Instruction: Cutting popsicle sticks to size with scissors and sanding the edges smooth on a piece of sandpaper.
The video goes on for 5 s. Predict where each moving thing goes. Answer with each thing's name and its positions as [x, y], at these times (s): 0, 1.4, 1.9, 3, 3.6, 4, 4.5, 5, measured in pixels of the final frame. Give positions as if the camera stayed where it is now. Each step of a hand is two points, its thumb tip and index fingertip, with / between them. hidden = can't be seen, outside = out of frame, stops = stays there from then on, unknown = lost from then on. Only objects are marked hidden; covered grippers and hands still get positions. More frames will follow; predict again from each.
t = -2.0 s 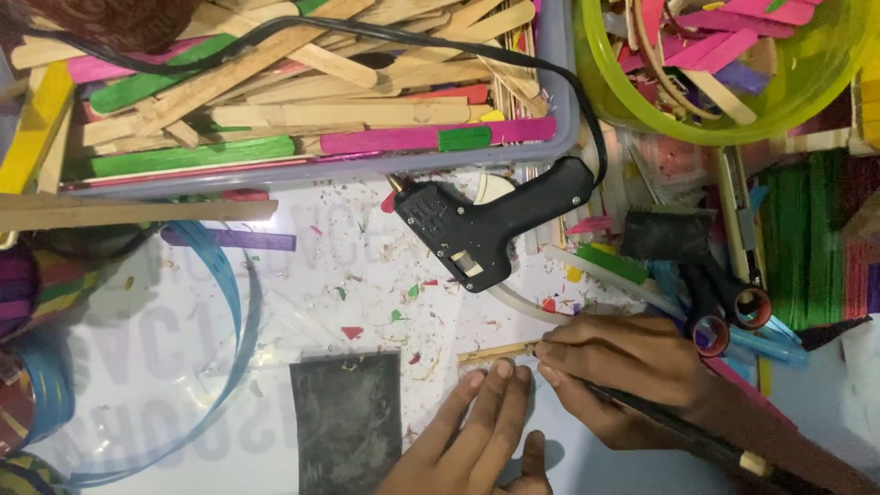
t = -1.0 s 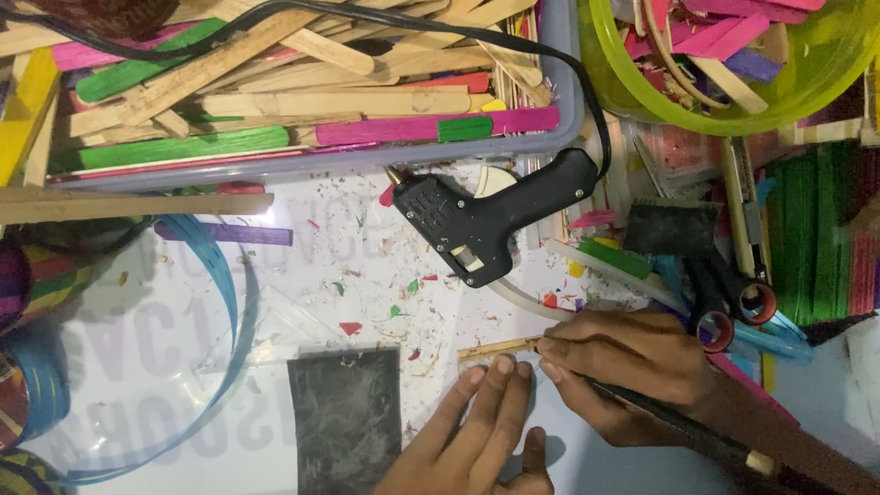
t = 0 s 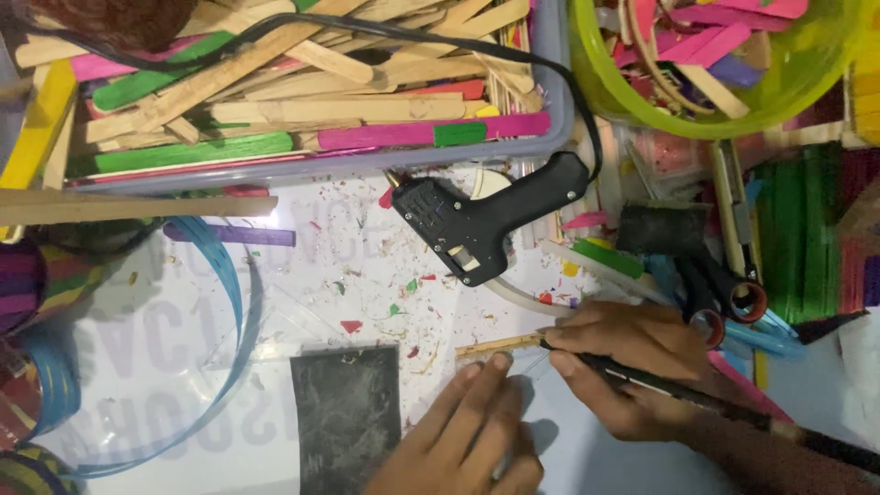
black pencil: [701, 400] [722, 446] [629, 429] [595, 405] stops
clear plastic set square: [529, 368] [547, 392] [516, 403] [513, 395] stops
plain wooden popsicle stick: [498, 345] [556, 346] [541, 341] stops
left hand: [542, 447]/[513, 452] [498, 367]/[500, 363] [489, 354]/[511, 330] [496, 340]/[501, 340] [502, 337]/[499, 344] [500, 335]/[502, 343] [506, 337]/[496, 349] [508, 337]/[495, 349]
right hand: [559, 356]/[542, 331] [586, 373]/[573, 346] [554, 381]/[546, 356] [534, 410]/[538, 354] [536, 409]/[535, 357] [535, 415]/[538, 356] stops

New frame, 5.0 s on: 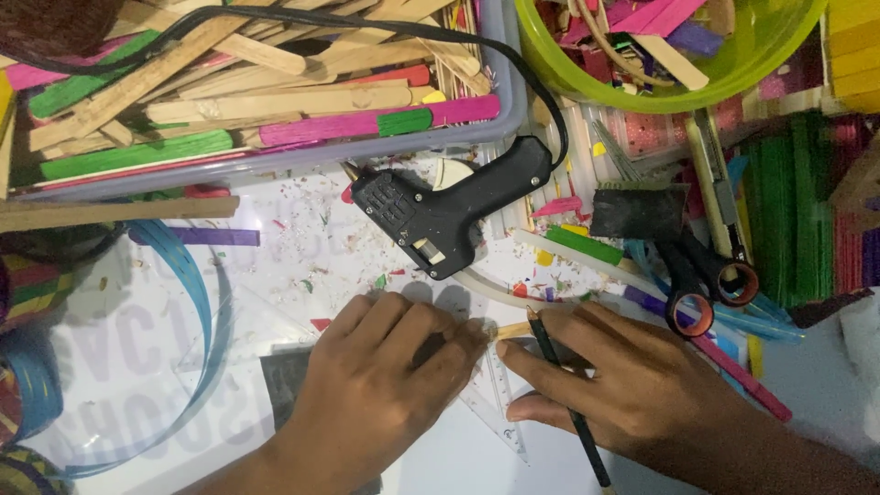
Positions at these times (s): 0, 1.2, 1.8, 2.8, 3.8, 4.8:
black pencil: [569, 400] [566, 405] [609, 430] [589, 419] [597, 424] [600, 426]
left hand: [474, 332]/[461, 345] [463, 330]/[462, 344] stops
right hand: [508, 412]/[507, 351] [507, 413]/[505, 350] [543, 379]/[526, 354] [534, 362]/[531, 363] [530, 365]/[529, 366] [530, 368]/[541, 376]

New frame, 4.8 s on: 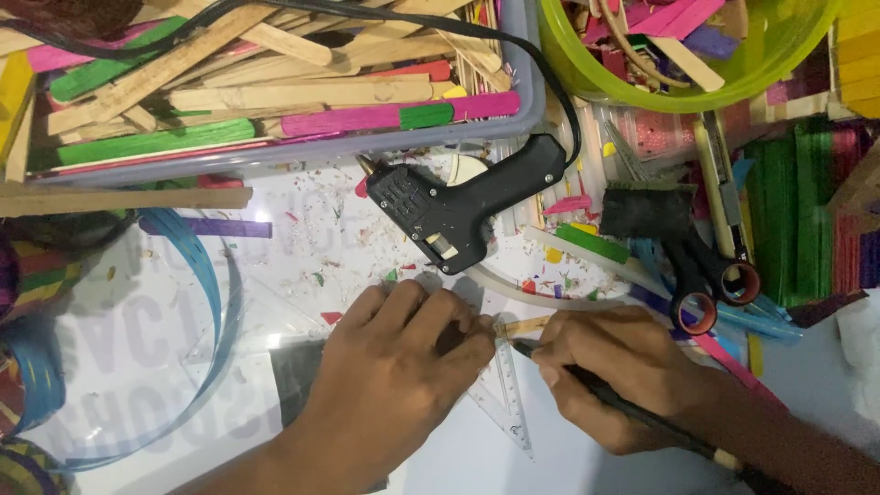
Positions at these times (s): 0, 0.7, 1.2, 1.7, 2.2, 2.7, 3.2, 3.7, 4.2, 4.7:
black pencil: [633, 411] [606, 410] [704, 473] [606, 407] [690, 356] stops
clear plastic set square: [495, 389] [440, 442] stops
black scissors with orange-lined handles: [698, 269] [698, 269] [698, 269] [698, 269] [683, 269] [716, 298] [578, 370] [554, 361] [543, 365] [543, 364]
plain wooden popsicle stick: [516, 326] [488, 346] [536, 408] [500, 398] [584, 375] [669, 415] [635, 389] [618, 366] [606, 341] [608, 334]
small dark sandpaper piece: [646, 213] [646, 213] [646, 213] [646, 213] [646, 213] [609, 251] [660, 258] stops
left hand: [471, 319]/[469, 343] [426, 344]/[418, 355] [580, 480]/[574, 426] [522, 447]/[503, 439] [546, 455]/[562, 419] [566, 466]/[597, 469] outside/[534, 457] [524, 434]/[521, 441] [527, 389]/[548, 403] [535, 382]/[545, 394]
right hand: [543, 363]/[552, 372] [541, 352]/[527, 342] [577, 448]/[585, 433] [645, 357]/[551, 338] [717, 306]/[701, 254] [788, 374]/[790, 353] outside/[581, 341] outside/[538, 359] outside/[523, 370] outside/[531, 353]

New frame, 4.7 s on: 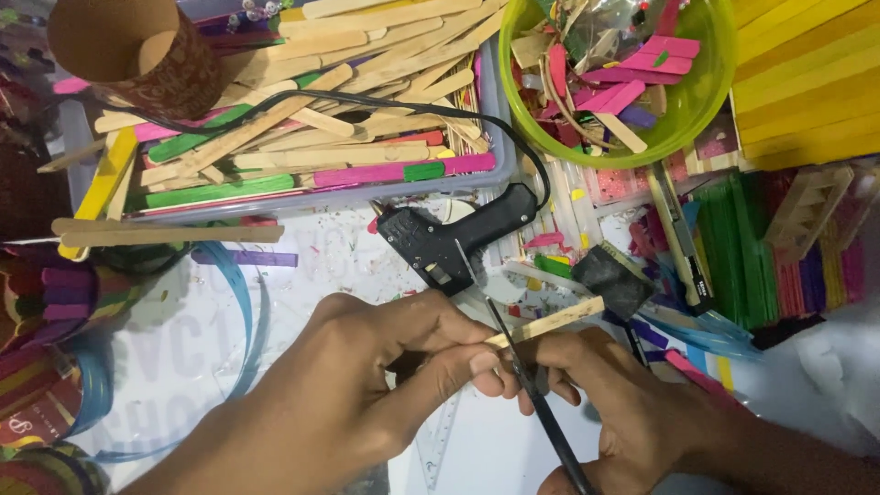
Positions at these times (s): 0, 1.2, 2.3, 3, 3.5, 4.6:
black scissors with orange-lined handles: [523, 374] [524, 374] [523, 373] [526, 375] [604, 362] [533, 380]
short plain popsicle stick piece: hidden hidden hidden [510, 377] hidden [459, 376]
left hand: [490, 355]/[503, 371] [491, 353]/[501, 374] [490, 349]/[500, 370] [505, 392]/[507, 403] [449, 422]/[474, 413] [361, 127]/[338, 158]
right hand: [549, 490]/[508, 359] [553, 485]/[514, 350] [532, 486]/[509, 350] [526, 476]/[502, 348] [608, 464]/[588, 315] [586, 437]/[580, 406]

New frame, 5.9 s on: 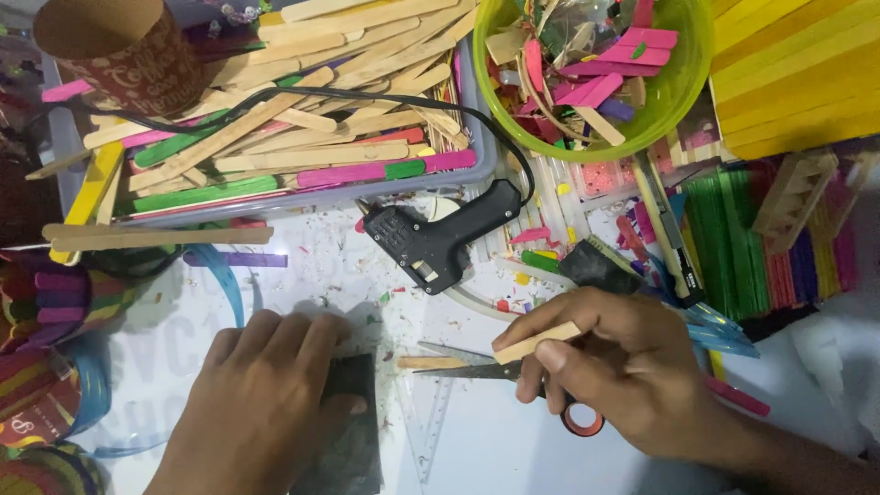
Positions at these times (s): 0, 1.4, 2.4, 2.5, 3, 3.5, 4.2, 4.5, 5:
large dark sandpaper sheet: [344, 426] [403, 389] [475, 397] [477, 397] [476, 395] [475, 394] [475, 396] [476, 392] [469, 392]
plain wooden popsicle stick: [539, 342] hidden [482, 348] [483, 348] [474, 345] [474, 350] [477, 352] [525, 331] [460, 343]
left hand: [351, 411]/[333, 343] [429, 339]/[435, 319] [475, 367]/[440, 334] [478, 367]/[439, 334] [476, 363]/[446, 334] [478, 363]/[443, 336] [478, 366]/[445, 332] [475, 368]/[452, 331] [447, 354]/[408, 364]
right hand: [542, 347]/[511, 349] [465, 424]/[458, 423] [465, 348]/[486, 354] [469, 350]/[486, 350] [467, 346]/[477, 345] [465, 350]/[483, 360] [466, 351]/[479, 355] [538, 319]/[533, 367] [525, 342]/[513, 319]

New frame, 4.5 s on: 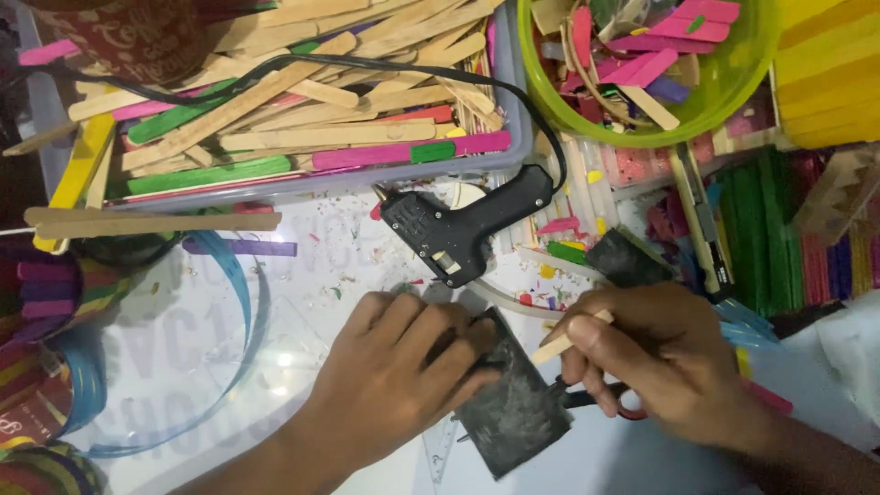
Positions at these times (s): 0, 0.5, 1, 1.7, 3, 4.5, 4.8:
large dark sandpaper sheet: [506, 396] [507, 401] [507, 401] [540, 399] [460, 445] [495, 386] [496, 386]
plain wooden popsicle stick: [571, 337] [501, 348] [490, 361] [361, 303] stops
short plain popsicle stick piece: [474, 373] [474, 373] [474, 373] [474, 373] [488, 401] [521, 362] [517, 354]
left hand: [503, 370]/[479, 331] [481, 358]/[437, 369] [465, 377]/[484, 352] [439, 360]/[446, 343] [501, 423]/[473, 409] [506, 388]/[487, 319] [506, 389]/[488, 320]
right hand: [579, 322]/[570, 372] [561, 345]/[547, 320] [539, 371]/[526, 315] [603, 389]/[587, 358] [488, 400]/[493, 385] [505, 348]/[539, 374] [502, 344]/[541, 372]

